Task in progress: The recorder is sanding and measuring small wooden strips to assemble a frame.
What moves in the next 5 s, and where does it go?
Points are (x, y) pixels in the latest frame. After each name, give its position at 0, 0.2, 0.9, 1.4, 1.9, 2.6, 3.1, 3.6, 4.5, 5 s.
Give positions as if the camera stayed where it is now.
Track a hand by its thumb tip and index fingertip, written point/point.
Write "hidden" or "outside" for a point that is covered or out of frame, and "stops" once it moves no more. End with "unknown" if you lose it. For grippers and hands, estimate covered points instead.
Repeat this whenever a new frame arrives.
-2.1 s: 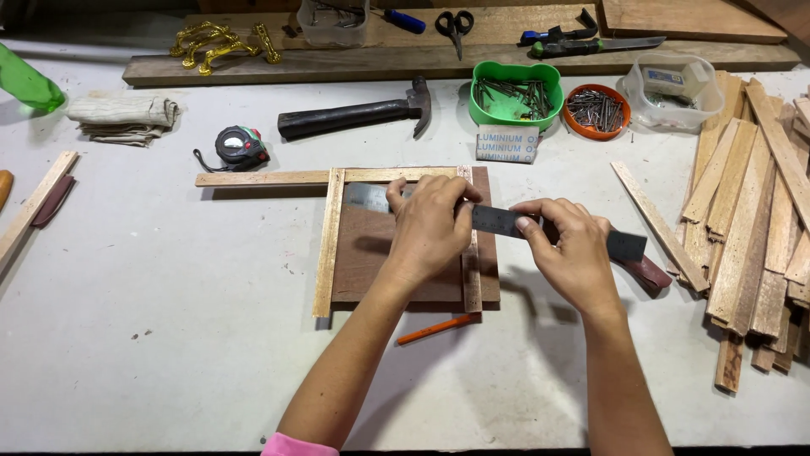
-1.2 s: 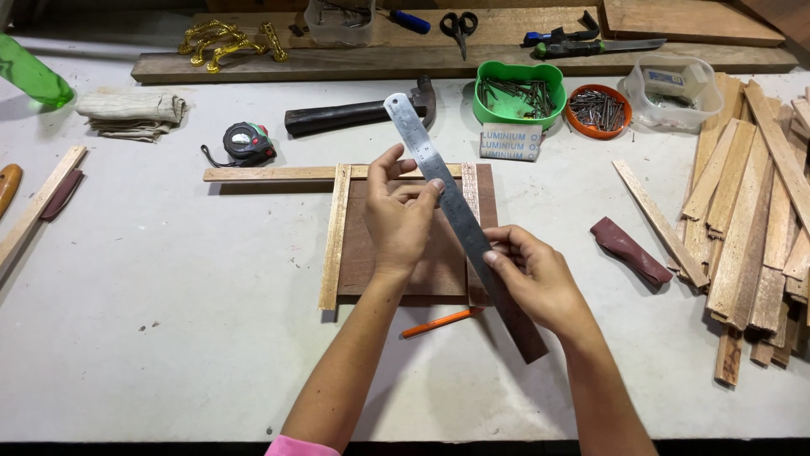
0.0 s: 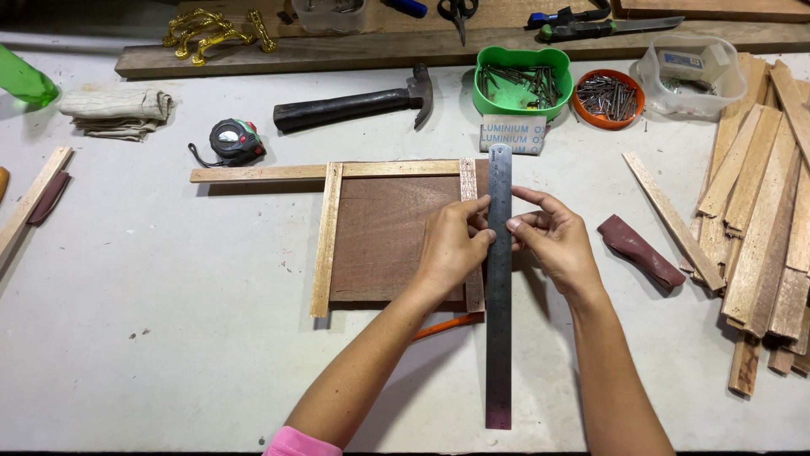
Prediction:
orange pencil: (444, 327) (444, 327) (444, 327) (437, 313) (426, 296) (443, 173) stops
left hand: (491, 235)/(488, 199) (483, 231)/(483, 203) (449, 252)/(454, 236) (436, 308)/(430, 310) (417, 299)/(415, 302) (466, 218)/(451, 180) (465, 218)/(452, 186) (466, 214)/(455, 178) stops
right hand: (510, 222)/(513, 191) (506, 225)/(508, 192) (494, 230)/(505, 196) (471, 258)/(473, 232) (500, 242)/(501, 196) (493, 275)/(491, 185) (494, 275)/(495, 186) (493, 273)/(493, 183) (489, 277)/(491, 183) (482, 276)/(490, 182)

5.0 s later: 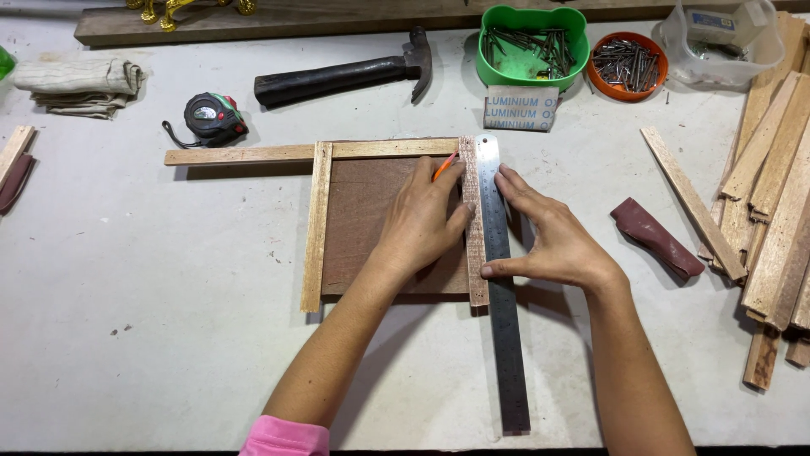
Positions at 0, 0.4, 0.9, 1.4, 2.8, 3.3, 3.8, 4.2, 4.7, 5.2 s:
orange pencil: (442, 170) (445, 170) (443, 169) (446, 240) (457, 253) (456, 253) (443, 236) (433, 211) (476, 181) (562, 132)
left hand: (468, 209)/(457, 166) (463, 212)/(456, 168) (462, 209)/(456, 168) (440, 242)/(484, 207) (466, 273)/(448, 274) (467, 273)/(448, 270) (455, 258)/(453, 266) (438, 234)/(440, 229) (473, 217)/(469, 181) (556, 156)/(567, 133)
right hand: (485, 279)/(496, 173) (483, 280)/(498, 174) (480, 279)/(479, 186) (482, 272)/(478, 186) (484, 272)/(475, 185) (483, 275)/(476, 186) (486, 272)/(472, 184) (459, 260)/(449, 193) (481, 233)/(486, 169) (567, 172)/(590, 121)

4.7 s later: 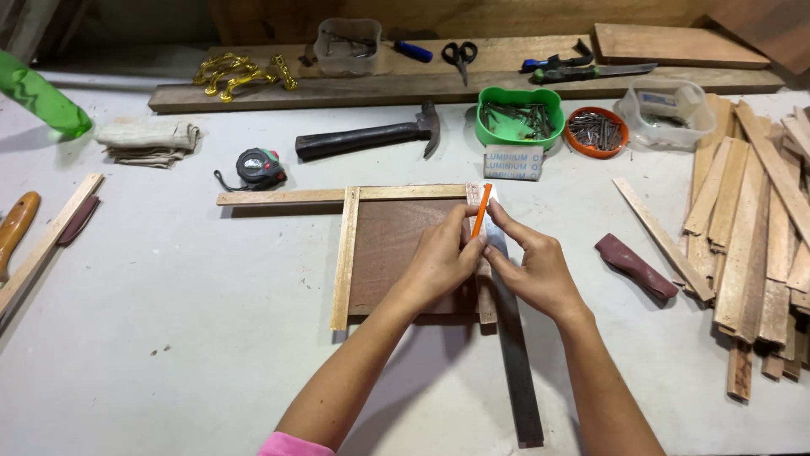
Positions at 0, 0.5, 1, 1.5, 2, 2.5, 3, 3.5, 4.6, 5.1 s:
steel ruler: (509, 314) (500, 301) (500, 301) (500, 301) (505, 304) (529, 277) (485, 175) (410, 155) (402, 166) (407, 167)
orange pencil: (480, 218) (547, 182) (564, 184) stops
left hand: (482, 239)/(478, 211) (546, 194)/(553, 176) (550, 186)/(554, 183) (526, 228)/(535, 222) (501, 266)/(509, 259) (513, 238)/(522, 235) (448, 153)/(450, 150) (377, 144)/(378, 140) (369, 153)/(377, 144) (454, 165)/(457, 161)
right hand: (489, 253)/(491, 201) (555, 206)/(570, 167) (578, 200)/(581, 171) (544, 230)/(545, 208) (512, 288)/(525, 233) (533, 264)/(538, 224) (486, 167)/(470, 151) (410, 147)/(392, 138) (405, 159)/(389, 142) (472, 174)/(464, 149)

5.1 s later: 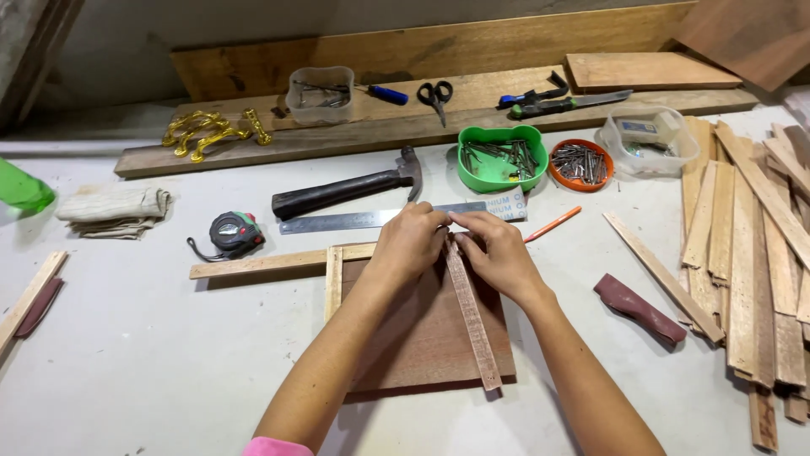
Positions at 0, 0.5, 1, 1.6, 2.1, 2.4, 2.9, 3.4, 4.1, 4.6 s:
black-handled claw hammer: (352, 189) (352, 189) (352, 189) (352, 189) (352, 189) (352, 189) (352, 189) (352, 189) (361, 194) (353, 207)
small metal nail: hidden hidden hidden hidden (577, 160) (530, 187) (460, 239) (430, 195) (418, 175) (463, 193)
left hand: (442, 229)/(444, 223) (534, 200)/(535, 193) (573, 161)/(577, 158) (575, 153)/(577, 151) (567, 159)/(573, 156) (523, 188)/(524, 188) (456, 240)/(456, 234) (407, 194)/(411, 184) (390, 186)/(398, 176) (408, 181)/(397, 166)
right hand: (461, 239)/(451, 213) (552, 205)/(548, 186) (598, 167)/(594, 156) (596, 165)/(592, 155) (582, 166)/(583, 158) (532, 195)/(534, 187) (463, 246)/(468, 232) (436, 199)/(430, 190) (421, 178)/(419, 172) (465, 195)/(463, 188)

